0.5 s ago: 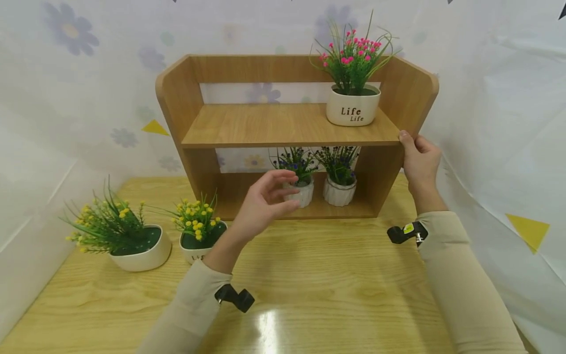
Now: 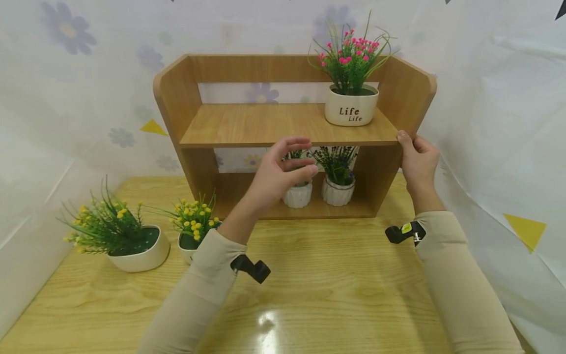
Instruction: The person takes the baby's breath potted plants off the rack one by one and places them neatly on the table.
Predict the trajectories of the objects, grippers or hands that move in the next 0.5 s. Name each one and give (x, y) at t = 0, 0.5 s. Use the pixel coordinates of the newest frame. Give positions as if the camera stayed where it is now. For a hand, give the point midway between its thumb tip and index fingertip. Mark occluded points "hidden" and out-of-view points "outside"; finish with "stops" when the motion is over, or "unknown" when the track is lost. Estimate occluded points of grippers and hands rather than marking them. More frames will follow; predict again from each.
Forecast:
left hand: (315, 154) (318, 117)

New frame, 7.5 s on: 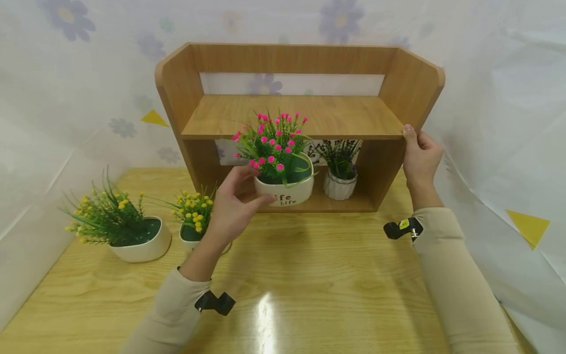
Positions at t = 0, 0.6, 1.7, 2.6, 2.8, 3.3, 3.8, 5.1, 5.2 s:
pink flower plant in white oval pot: (282, 175) (275, 191) (273, 225) (272, 230) (271, 230) (269, 228) stops
left hand: (270, 184) (263, 203) (263, 238) (263, 242) (263, 240) (260, 236) (260, 232) (258, 245) (257, 248)

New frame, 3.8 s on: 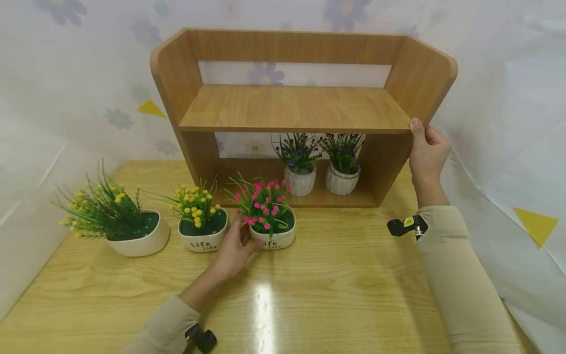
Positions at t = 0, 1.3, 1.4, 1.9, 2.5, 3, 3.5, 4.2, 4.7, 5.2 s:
left hand: (260, 228) (259, 242) (257, 245) (245, 252) (231, 238) (219, 210) (193, 164) (159, 112) (170, 103) (177, 101)

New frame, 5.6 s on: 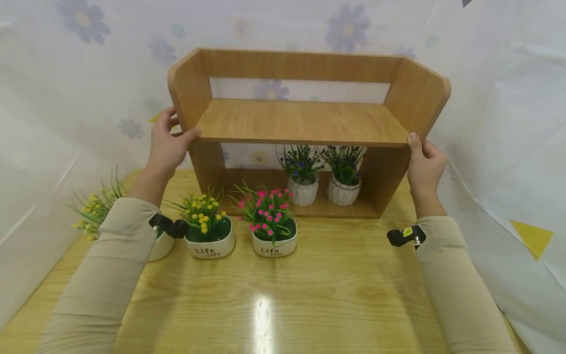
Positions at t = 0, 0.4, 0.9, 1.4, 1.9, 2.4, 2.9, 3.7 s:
right hand: (410, 142) (409, 142) (410, 137) (434, 133) (390, 159) (358, 180) (333, 189) (315, 186)

